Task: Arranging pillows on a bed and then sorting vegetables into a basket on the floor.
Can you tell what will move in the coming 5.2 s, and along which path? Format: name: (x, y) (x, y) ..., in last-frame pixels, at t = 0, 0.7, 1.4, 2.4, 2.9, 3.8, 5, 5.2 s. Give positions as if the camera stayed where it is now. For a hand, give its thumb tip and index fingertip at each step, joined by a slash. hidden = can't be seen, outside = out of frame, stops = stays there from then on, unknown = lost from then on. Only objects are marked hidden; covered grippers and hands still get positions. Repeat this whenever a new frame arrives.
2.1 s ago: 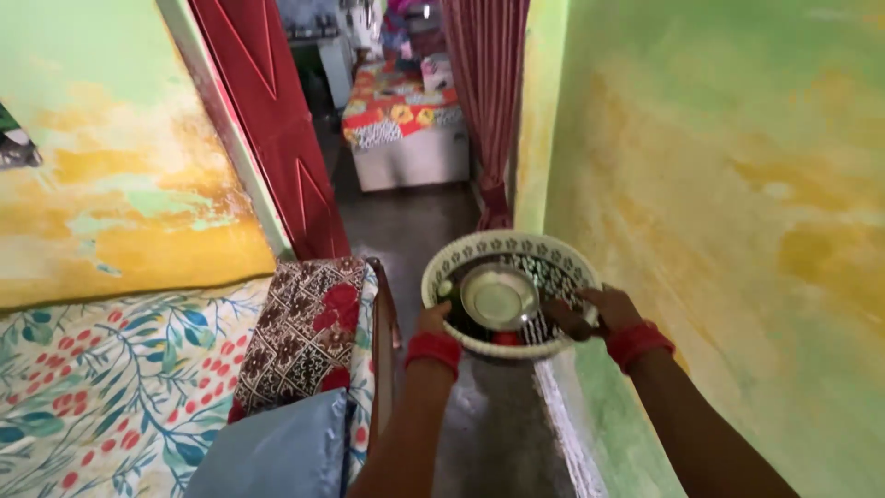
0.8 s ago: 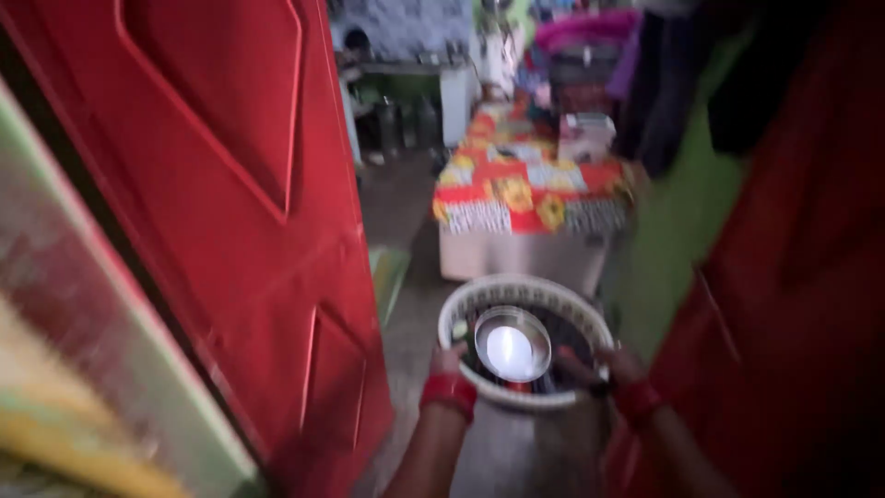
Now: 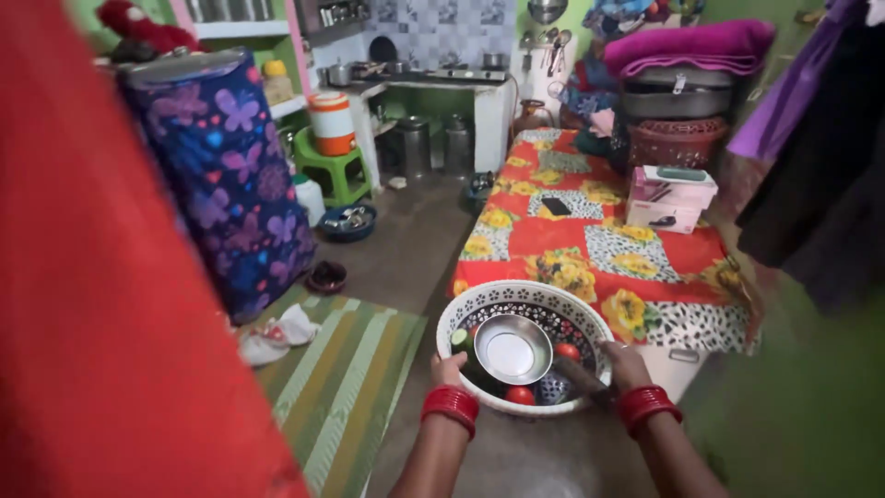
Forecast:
white floral-patterned basket of vegetables: (526, 347) (417, 221) (412, 163) (463, 118) (517, 118) (559, 141) (554, 129) (554, 129)
small steel bowl: (513, 349) (411, 222) (408, 163) (460, 118) (513, 117) (558, 139) (553, 133) (553, 133)
left hand: (464, 351)/(456, 338) (377, 223)/(372, 223) (378, 156)/(381, 156) (439, 108)/(446, 109) (498, 114)/(502, 115) (544, 146)/(546, 147) (551, 134)/(554, 131) (551, 133)/(555, 130)
right hand: (604, 343)/(600, 351) (465, 207)/(464, 216) (450, 158)/(450, 163) (492, 125)/(494, 128) (540, 120)/(541, 125) (574, 139)/(581, 138) (565, 145)/(571, 145) (563, 146)/(569, 143)

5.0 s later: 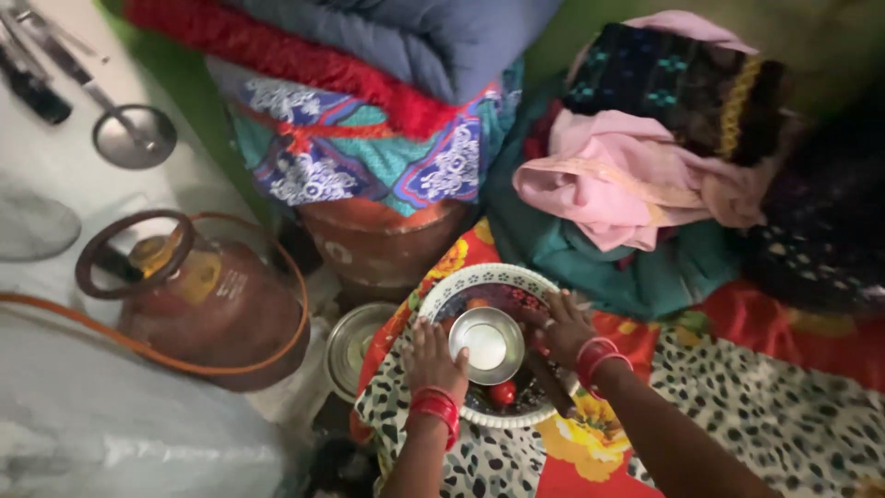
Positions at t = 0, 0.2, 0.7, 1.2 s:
left hand: (464, 352)/(434, 326) (467, 356)/(441, 324) (582, 405)/(565, 353) outside
right hand: (537, 336)/(530, 310) (552, 350)/(542, 320) (664, 418)/(664, 383) outside

